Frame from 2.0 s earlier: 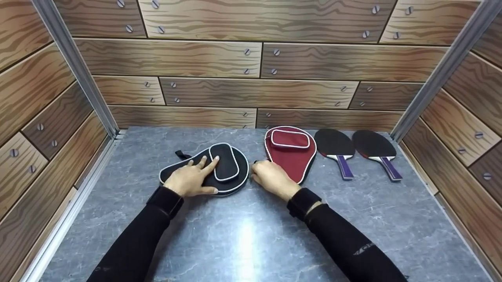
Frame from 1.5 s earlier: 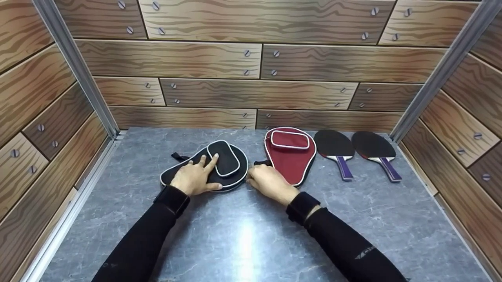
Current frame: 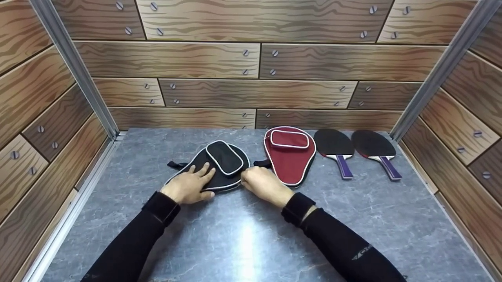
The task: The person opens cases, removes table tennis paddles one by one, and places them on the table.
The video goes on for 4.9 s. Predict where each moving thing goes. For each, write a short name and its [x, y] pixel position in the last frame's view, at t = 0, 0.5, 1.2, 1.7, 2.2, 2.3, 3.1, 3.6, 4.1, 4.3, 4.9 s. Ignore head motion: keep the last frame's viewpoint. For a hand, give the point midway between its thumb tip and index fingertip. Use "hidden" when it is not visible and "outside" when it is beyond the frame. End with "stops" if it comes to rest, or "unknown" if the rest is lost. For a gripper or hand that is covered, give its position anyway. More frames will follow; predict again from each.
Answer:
black paddle case with white trim: [213, 168] [217, 170] [226, 185] [227, 185] [226, 185] [226, 185] [223, 183] [221, 180] [218, 177] [217, 176] [212, 170]
left hand: [224, 185] [228, 192] [241, 206] [242, 194] [244, 193] [243, 193] [241, 189] [239, 185] [237, 181] [236, 179] [232, 172]
right hand: [252, 187] [260, 182] [268, 173] [267, 172] [266, 172] [265, 172] [260, 177] [257, 180] [255, 183] stops

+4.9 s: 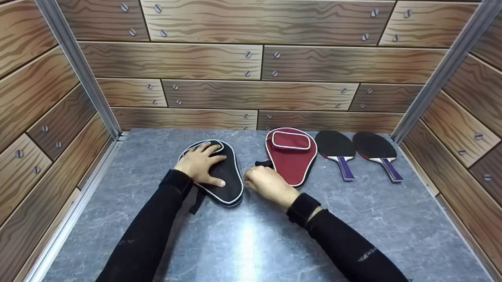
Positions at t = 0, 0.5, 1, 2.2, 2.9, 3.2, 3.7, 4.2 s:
black paddle case with white trim: [214, 171] [210, 167] [206, 165] [206, 165] [206, 165] [211, 170] [223, 183] [226, 190]
left hand: [233, 173] [231, 169] [231, 166] [230, 166] [232, 168] [236, 175] [243, 190] [246, 201]
right hand: [255, 187] [256, 190] [256, 194] [237, 201] [241, 188] [249, 179] [259, 179] [266, 187]

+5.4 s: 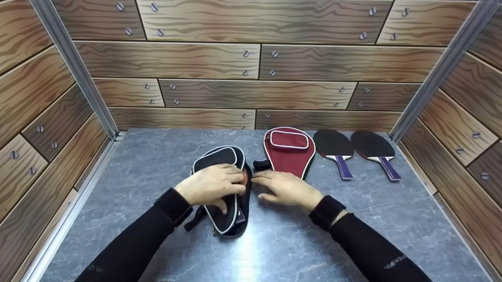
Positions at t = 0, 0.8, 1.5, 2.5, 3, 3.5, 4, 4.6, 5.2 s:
black paddle case with white trim: [224, 189] [224, 192] [219, 194] [227, 215] stops
left hand: [240, 205] [228, 189] [209, 183] [212, 216] [216, 216] [251, 217] [275, 230] stops
right hand: [263, 191] [255, 207] [260, 209] [285, 216] stops

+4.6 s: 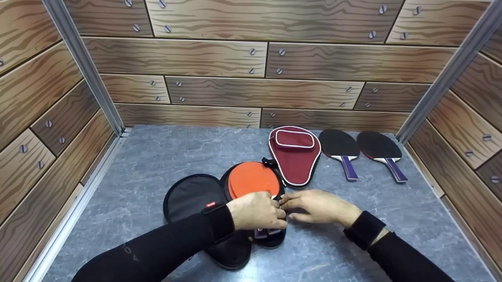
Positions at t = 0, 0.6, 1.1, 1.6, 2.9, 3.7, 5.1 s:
red paddle with purple handle: [258, 189] [261, 190] [260, 189] [258, 182] [244, 161] [221, 137] [156, 132]
left hand: [283, 223] [281, 226] [278, 230] [271, 212] [230, 155] [199, 137] [144, 144]

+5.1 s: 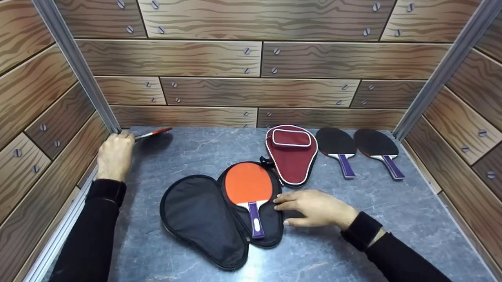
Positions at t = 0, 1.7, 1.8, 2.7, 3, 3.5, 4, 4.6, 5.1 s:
red paddle with purple handle: [151, 134] hidden [147, 144] stops

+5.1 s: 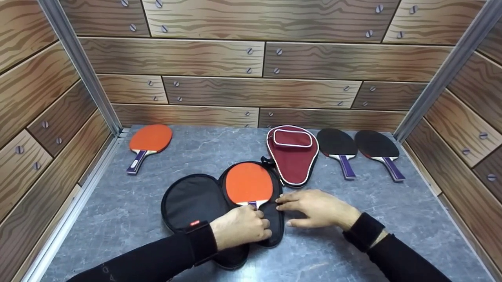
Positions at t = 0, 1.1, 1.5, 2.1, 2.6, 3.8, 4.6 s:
red paddle with purple handle: [250, 191] [245, 172] [245, 165] [237, 157] [220, 145] [193, 141] [190, 145]
left hand: [268, 232] [261, 191] [248, 173] [232, 158] [216, 148] [191, 154] [193, 170]

